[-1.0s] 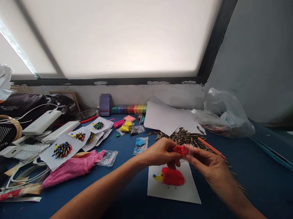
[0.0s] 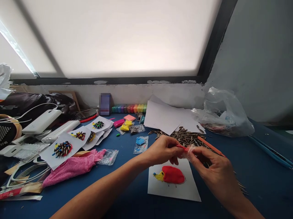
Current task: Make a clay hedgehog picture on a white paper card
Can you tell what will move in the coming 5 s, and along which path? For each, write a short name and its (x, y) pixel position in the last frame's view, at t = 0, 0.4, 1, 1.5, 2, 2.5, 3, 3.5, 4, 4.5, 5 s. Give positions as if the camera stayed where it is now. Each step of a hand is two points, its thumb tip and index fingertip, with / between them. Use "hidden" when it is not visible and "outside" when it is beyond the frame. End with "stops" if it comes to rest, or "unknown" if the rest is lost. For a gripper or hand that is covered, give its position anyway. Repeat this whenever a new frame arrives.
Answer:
small clear bag of red clay: (184, 150) (185, 152) (166, 150) (168, 149) (168, 152) (161, 144) (161, 146) (161, 146) (162, 147) (163, 148) (166, 151)
small piece of red clay: hidden (186, 148) (188, 148) (184, 152) (182, 158) (171, 149) (171, 151) (171, 151) (172, 152) (173, 153) (175, 157)
left hand: (187, 151)/(184, 157) (187, 145)/(180, 151) (181, 147)/(181, 145) (190, 153)/(182, 157) (187, 157)/(180, 160) (175, 146)/(169, 149) (177, 149)/(169, 152) (177, 150)/(170, 153) (178, 151)/(170, 153) (179, 152)/(171, 154) (177, 155)/(173, 157)
right hand: (188, 153)/(186, 155) (190, 153)/(188, 153) (192, 146)/(184, 147) (184, 155)/(180, 152) (184, 159)/(185, 165) (186, 168)/(185, 171) (183, 171)/(184, 175) (187, 176)/(179, 177) (201, 185)/(181, 175) (201, 188)/(183, 178) (195, 188)/(179, 178)

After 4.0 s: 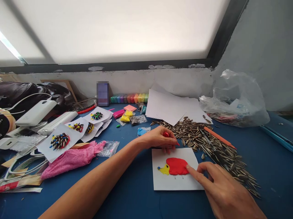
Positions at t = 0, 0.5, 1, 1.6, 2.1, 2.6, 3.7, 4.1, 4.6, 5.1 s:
small clear bag of red clay: (167, 139) (168, 140) (171, 143) stops
small piece of red clay: (178, 144) (179, 145) (181, 149) stops
left hand: (186, 143)/(175, 145) (187, 145)/(176, 146) (184, 148)/(179, 150) (185, 149)/(179, 151) (183, 149)/(178, 151) stops
right hand: (211, 179)/(188, 168) (209, 181)/(189, 171) (204, 182)/(186, 171) (208, 182)/(187, 170) (208, 182)/(184, 168) (206, 182)/(185, 171) (206, 184)/(188, 175) (207, 186)/(188, 175) (210, 185)/(190, 172) (207, 187)/(183, 171)

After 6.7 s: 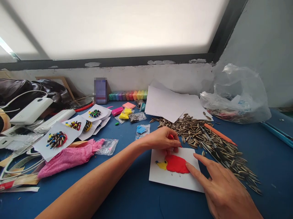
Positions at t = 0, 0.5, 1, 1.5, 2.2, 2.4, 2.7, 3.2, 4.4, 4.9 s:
small clear bag of red clay: (171, 141) (171, 140) (171, 140) (171, 140) (167, 135) (167, 135) (164, 138) (161, 136) stops
small piece of red clay: (181, 146) (181, 146) (181, 146) (183, 147) (181, 140) (180, 140) (177, 146) (172, 139) stops
left hand: (182, 145)/(179, 148) (182, 145)/(179, 148) (182, 146)/(179, 148) (185, 145)/(181, 149) (189, 140)/(181, 146) (189, 141)/(179, 146) (184, 146)/(174, 148) (180, 142)/(170, 143) stops
right hand: (213, 178)/(188, 162) (212, 174)/(185, 158) (216, 185)/(189, 166) (208, 174)/(191, 159) (183, 141)/(178, 141) (182, 142)/(176, 142) (186, 144)/(185, 149) (176, 154)/(172, 159) (182, 161)/(167, 158) (182, 162)/(168, 160)

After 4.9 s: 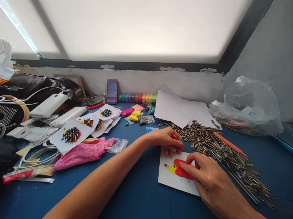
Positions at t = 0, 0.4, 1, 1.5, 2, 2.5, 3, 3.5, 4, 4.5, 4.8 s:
small clear bag of red clay: (174, 141) (174, 141) (174, 141) (173, 140) (189, 148) (186, 143) (170, 142) stops
small piece of red clay: (184, 145) (184, 146) (185, 146) (185, 146) (210, 157) (205, 154) (188, 161) (181, 161) (181, 162) hidden hidden
left hand: (193, 149)/(181, 150) (193, 149)/(181, 149) (194, 149)/(181, 149) (194, 147)/(182, 149) (223, 162)/(204, 170) (214, 156)/(200, 159) (178, 149)/(176, 150) stops
right hand: (193, 168)/(179, 165) (196, 167)/(181, 163) (196, 173)/(178, 167) (201, 165)/(187, 159) (204, 159)/(199, 157) (207, 158)/(198, 154) (191, 160)/(186, 161) (185, 160)/(181, 165) (185, 161)/(180, 165) (197, 169)/(183, 163) (198, 170)/(181, 164)

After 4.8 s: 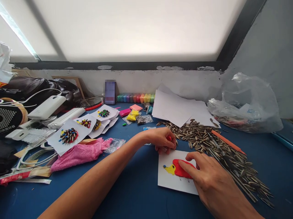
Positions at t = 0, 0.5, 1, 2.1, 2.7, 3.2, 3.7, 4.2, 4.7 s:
left hand: (175, 149)/(174, 151) (175, 150)/(174, 151) (169, 157)/(173, 154) (169, 157)/(173, 154) (169, 156)/(173, 154) (170, 157)/(173, 154) stops
right hand: (195, 169)/(178, 163) (192, 168)/(177, 163) (194, 168)/(178, 166) (201, 166)/(179, 158) (202, 169)/(180, 158) (194, 174)/(181, 163) (190, 176)/(180, 165) (188, 175)/(178, 162) (184, 180)/(180, 163)

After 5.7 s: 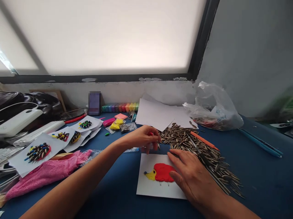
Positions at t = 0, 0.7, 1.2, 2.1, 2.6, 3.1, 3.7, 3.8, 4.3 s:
small clear bag of red clay: (150, 139) (155, 137) (164, 144) (174, 141) (177, 143) (174, 141) (175, 139) (173, 139) (175, 142)
left hand: (162, 140)/(161, 144) (161, 135)/(165, 136) (171, 127)/(177, 131) (176, 140)/(169, 139) (177, 144)/(174, 140) (176, 140)/(170, 138) (176, 139)/(172, 139) (175, 137)/(172, 139) (175, 144)/(174, 140)
right hand: (169, 172)/(167, 155) (174, 156)/(170, 148) (168, 143)/(165, 150) (182, 139)/(181, 150) (179, 143)/(182, 152) (179, 145)/(179, 151) (181, 143)/(186, 146) (181, 143)/(181, 144) (180, 144)/(178, 147)

